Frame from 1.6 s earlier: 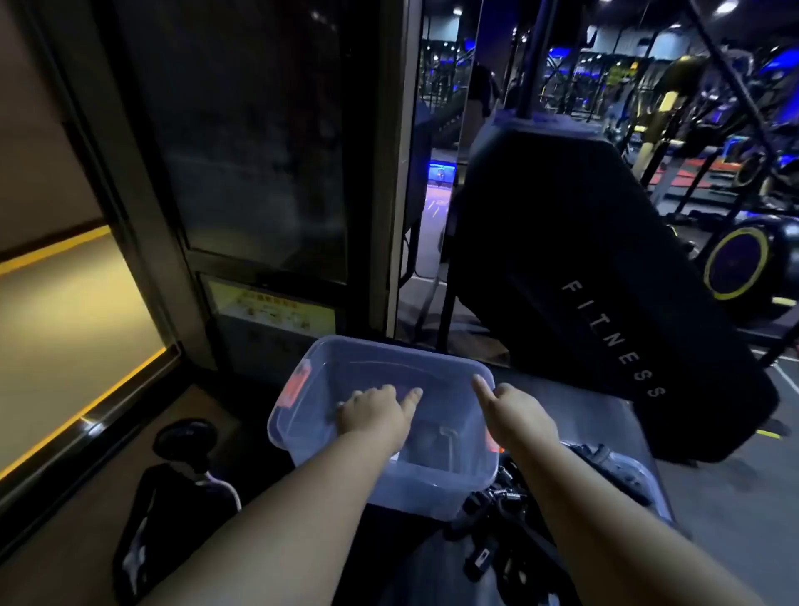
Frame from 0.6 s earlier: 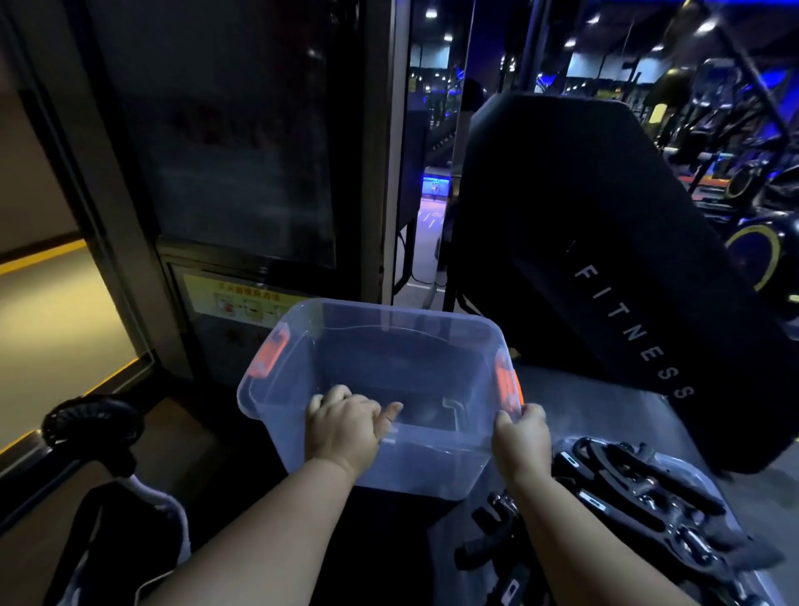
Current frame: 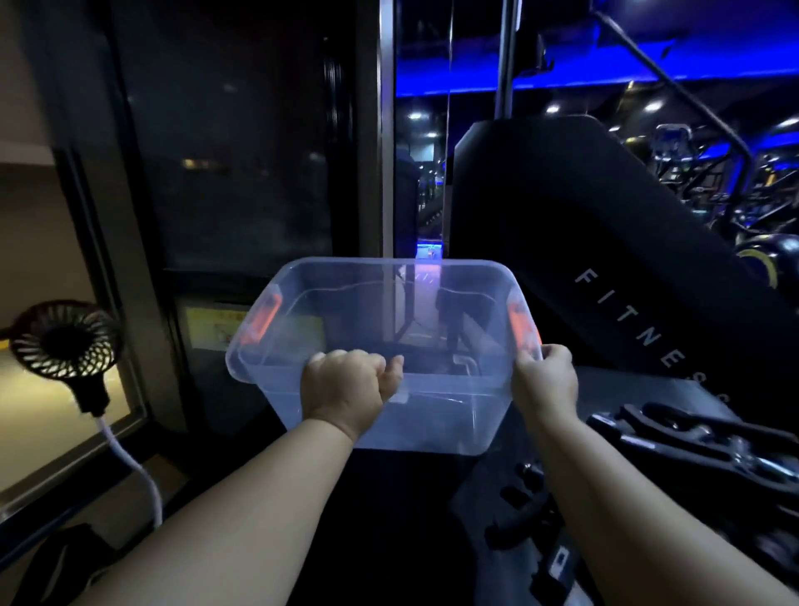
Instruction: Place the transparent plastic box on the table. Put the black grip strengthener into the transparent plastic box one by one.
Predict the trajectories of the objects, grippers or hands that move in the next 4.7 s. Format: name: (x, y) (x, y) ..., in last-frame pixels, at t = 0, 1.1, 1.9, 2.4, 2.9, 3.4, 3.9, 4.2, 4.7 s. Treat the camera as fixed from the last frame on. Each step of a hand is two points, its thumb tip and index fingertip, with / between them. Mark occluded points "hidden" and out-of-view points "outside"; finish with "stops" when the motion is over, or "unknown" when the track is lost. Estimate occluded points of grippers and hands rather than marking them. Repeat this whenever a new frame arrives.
transparent plastic box with orange latches: (386, 350) (373, 401) (358, 395) (356, 397) (364, 397) (362, 396) (359, 395) stops
black grip strengthener: (699, 450) (699, 450) (699, 450) (699, 450) (699, 450) (699, 450) (699, 450) (686, 440) (692, 436)
left hand: (394, 360)/(366, 393) (379, 503)/(386, 521) (452, 493)/(452, 505) (418, 499)/(423, 510) (435, 493)/(429, 530) (435, 494)/(415, 519) stops
right hand: (527, 354)/(530, 353) (528, 517)/(543, 475) (514, 510)/(518, 476) (513, 515)/(525, 480) (526, 518)/(528, 487) (527, 519)/(540, 482) (566, 505)/(581, 468) (652, 452)/(661, 432) (670, 467)/(690, 458)

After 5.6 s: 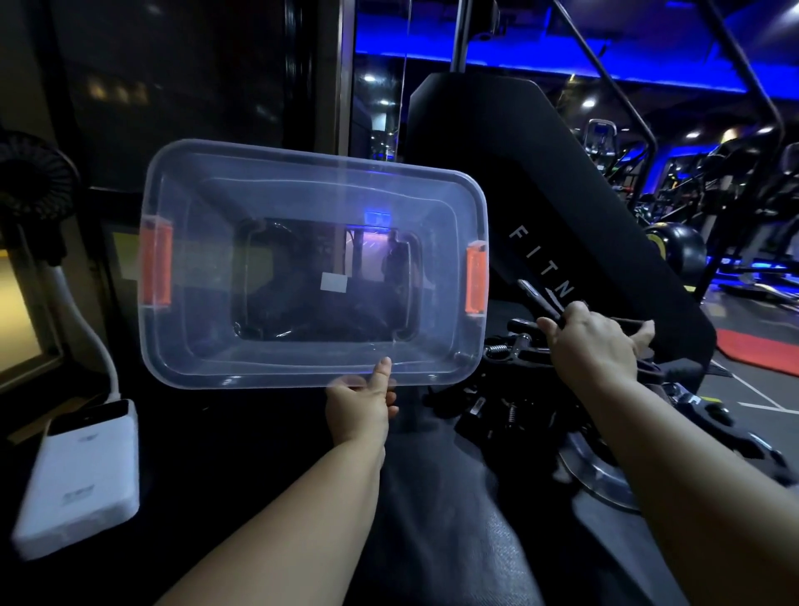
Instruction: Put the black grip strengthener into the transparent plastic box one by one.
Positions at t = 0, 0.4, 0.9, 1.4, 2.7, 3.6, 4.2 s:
black grip strengthener: (564, 319) (504, 301) (450, 350) (443, 352) (413, 309) stops
left hand: (382, 355)/(369, 377) (382, 356)/(372, 380) (383, 357)/(369, 379) (382, 357)/(369, 384) (355, 368)/(347, 383) (342, 369)/(351, 375) (332, 365)/(299, 375)
right hand: (546, 314)/(569, 330) (488, 301)/(512, 310) (437, 335)/(462, 361) (442, 341)/(455, 354) (421, 270)/(406, 248) (404, 318)/(406, 267) (397, 329)/(419, 268)

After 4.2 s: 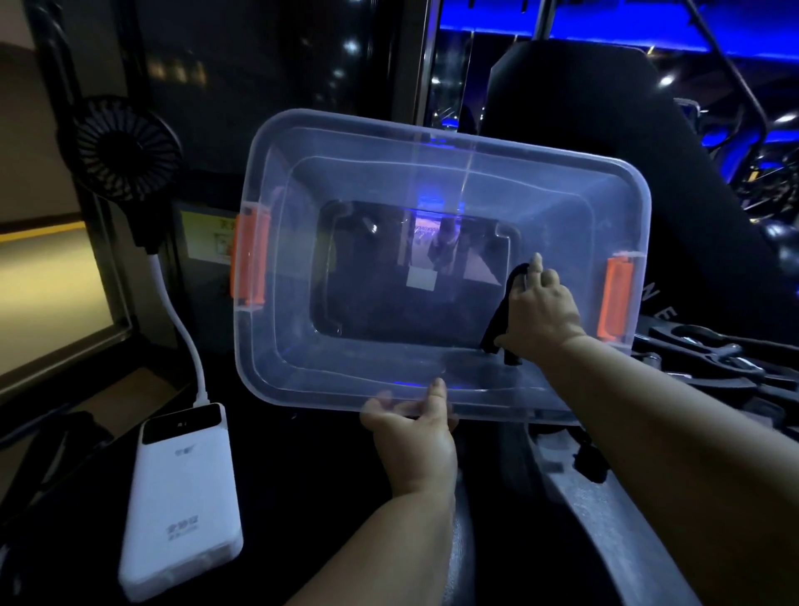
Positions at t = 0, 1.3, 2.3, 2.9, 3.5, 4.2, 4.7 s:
left hand: (435, 380)/(396, 388) (432, 381)/(403, 387) (435, 376)/(418, 396) (438, 375)/(420, 394) (438, 376)/(418, 393) (438, 371)/(423, 393) (441, 371)/(424, 389)
right hand: (495, 337)/(525, 268) (500, 337)/(507, 287) (491, 339)/(505, 283) (511, 335)/(508, 286) (496, 343)/(504, 286) (541, 349)/(545, 311) (669, 399)/(695, 389)

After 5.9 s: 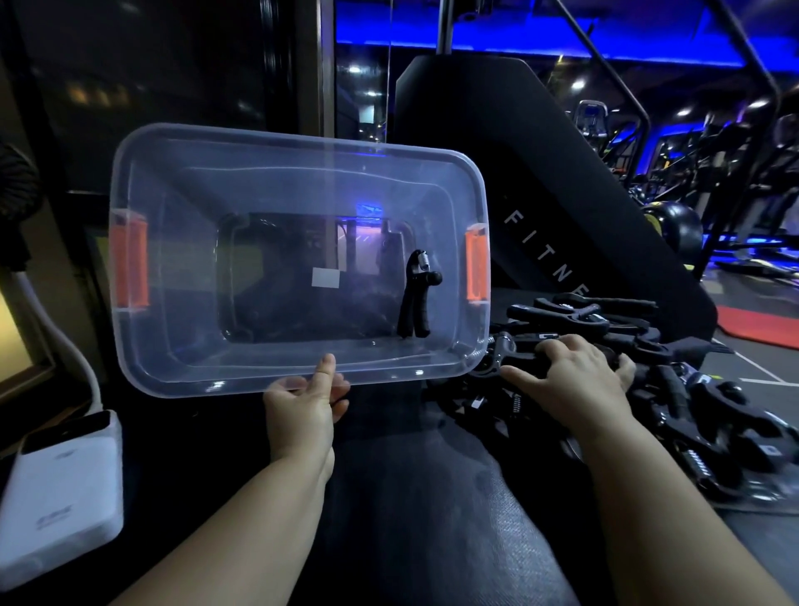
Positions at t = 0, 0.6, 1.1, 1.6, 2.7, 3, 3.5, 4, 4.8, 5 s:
black grip strengthener: (531, 381) (493, 401) (489, 415) (481, 427) (451, 402) (453, 407) (448, 421) (479, 422) (421, 336) (403, 312)
right hand: (501, 364)/(536, 348) (482, 430)/(510, 397) (477, 446)/(493, 395) (450, 403)/(500, 412) (436, 420)/(433, 389) (424, 412)/(450, 398) (447, 420)/(436, 418) (471, 413)/(462, 415) (413, 334)/(417, 317) (379, 313)/(393, 307)

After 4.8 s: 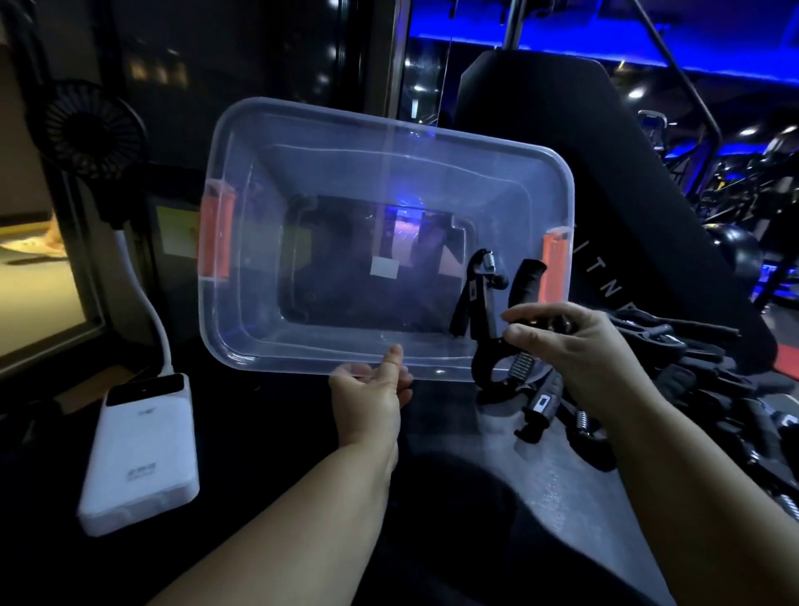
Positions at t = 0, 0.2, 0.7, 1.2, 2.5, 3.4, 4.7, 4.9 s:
black grip strengthener: (508, 337) (479, 310) (452, 310) (459, 296) stops
black grip strengthener: (549, 402) (549, 402) (549, 402) (549, 402) (549, 402) (549, 402) (549, 402) (543, 417)
right hand: (503, 334)/(504, 317) (455, 308)/(469, 304) (438, 321)/(446, 304) (439, 318)/(451, 300) (440, 324)/(451, 278) (451, 291)/(454, 259) (518, 430)/(526, 389) (520, 418)/(552, 422)

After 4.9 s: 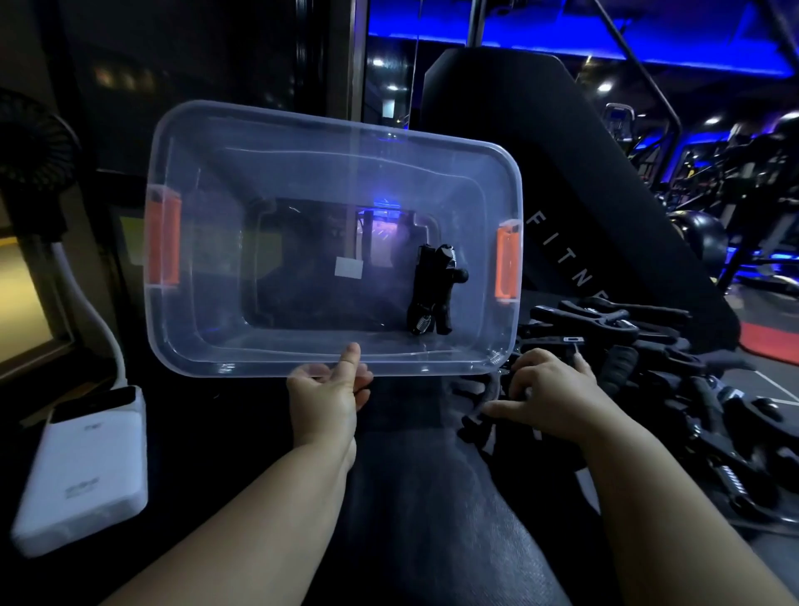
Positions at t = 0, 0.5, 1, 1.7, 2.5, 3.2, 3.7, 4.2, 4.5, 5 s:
black grip strengthener: (502, 406) (498, 409) (491, 412) (458, 441) (487, 415) (461, 373) (476, 377) (474, 327) (451, 283) (413, 295)
right hand: (479, 408)/(512, 411) (467, 411)/(496, 363) (466, 442)/(479, 397) (425, 471)/(420, 423) (462, 423)/(455, 399) (469, 370)/(503, 357) (486, 398)/(465, 302) (478, 357)/(501, 260) (452, 302)/(469, 221) (418, 300)/(411, 237)

